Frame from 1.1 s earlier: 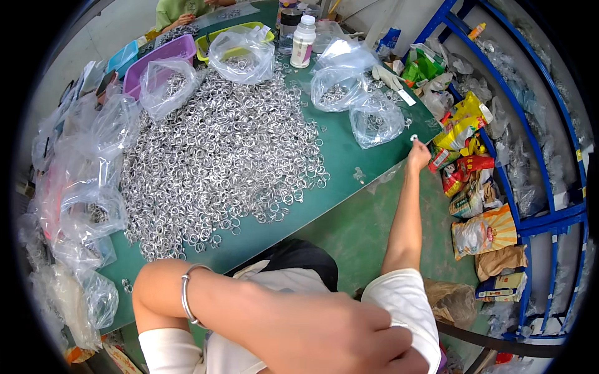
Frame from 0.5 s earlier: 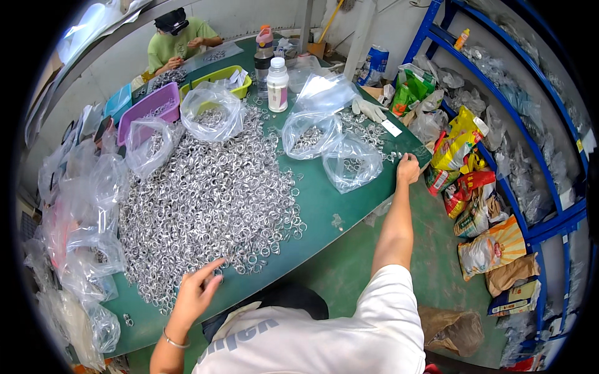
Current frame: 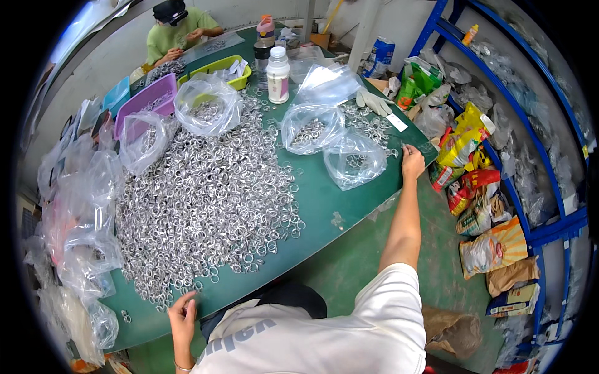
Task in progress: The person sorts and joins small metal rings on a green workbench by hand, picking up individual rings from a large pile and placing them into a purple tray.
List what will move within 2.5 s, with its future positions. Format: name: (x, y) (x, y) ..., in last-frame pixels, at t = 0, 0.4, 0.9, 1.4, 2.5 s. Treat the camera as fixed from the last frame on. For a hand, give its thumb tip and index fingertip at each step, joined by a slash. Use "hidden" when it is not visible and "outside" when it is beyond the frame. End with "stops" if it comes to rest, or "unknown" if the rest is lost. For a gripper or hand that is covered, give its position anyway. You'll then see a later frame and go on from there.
left hand: (193, 302)/(195, 294) (182, 305)/(188, 302) (158, 283)/(151, 274) (153, 292)/(148, 285) (150, 284)/(147, 282)
right hand: (404, 147)/(407, 146) (423, 142)/(424, 149) (203, 260)/(200, 255) (184, 256)/(182, 254) (153, 261)/(154, 257)

